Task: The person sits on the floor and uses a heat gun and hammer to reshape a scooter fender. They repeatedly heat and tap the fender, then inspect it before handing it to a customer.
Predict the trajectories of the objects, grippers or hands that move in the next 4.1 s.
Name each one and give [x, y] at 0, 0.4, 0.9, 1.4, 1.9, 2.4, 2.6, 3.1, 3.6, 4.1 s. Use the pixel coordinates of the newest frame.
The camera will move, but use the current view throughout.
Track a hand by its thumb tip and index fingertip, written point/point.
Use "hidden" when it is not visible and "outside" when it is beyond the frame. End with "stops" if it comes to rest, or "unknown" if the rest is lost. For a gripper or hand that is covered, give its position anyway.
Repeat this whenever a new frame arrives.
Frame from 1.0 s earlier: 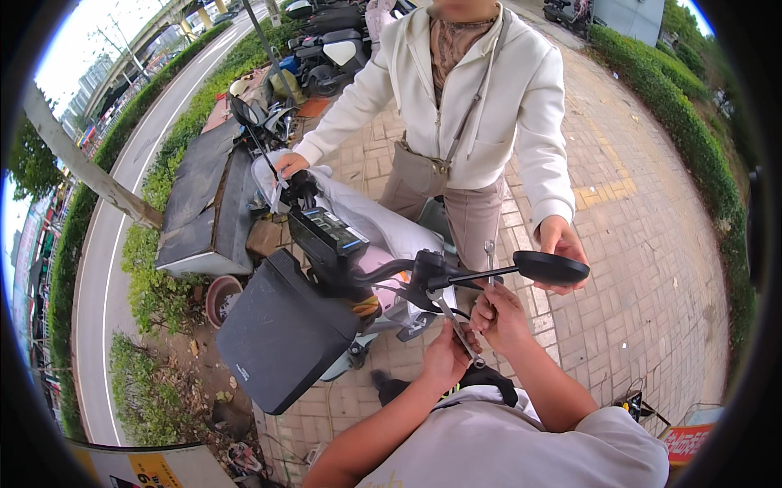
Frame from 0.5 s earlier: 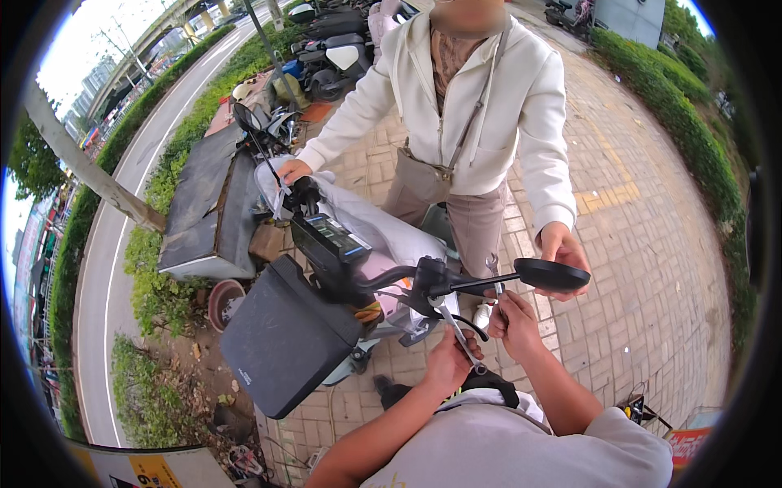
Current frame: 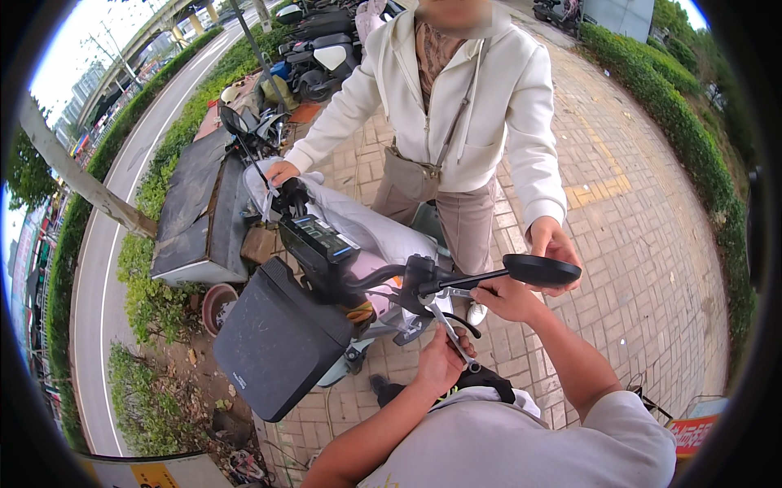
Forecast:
silver combination wrench: [470, 294] [459, 305] [465, 296] [462, 289] [452, 338] [454, 338] [451, 334] [461, 317] [455, 302] [419, 331]
right hand: [474, 293]/[480, 297] [462, 305]/[467, 313] [455, 304]/[468, 302] [457, 300]/[467, 287] [460, 347]/[460, 359] [459, 347]/[455, 359] [458, 345]/[453, 357] [463, 318]/[458, 332] [459, 300]/[460, 317] [413, 336]/[402, 341]

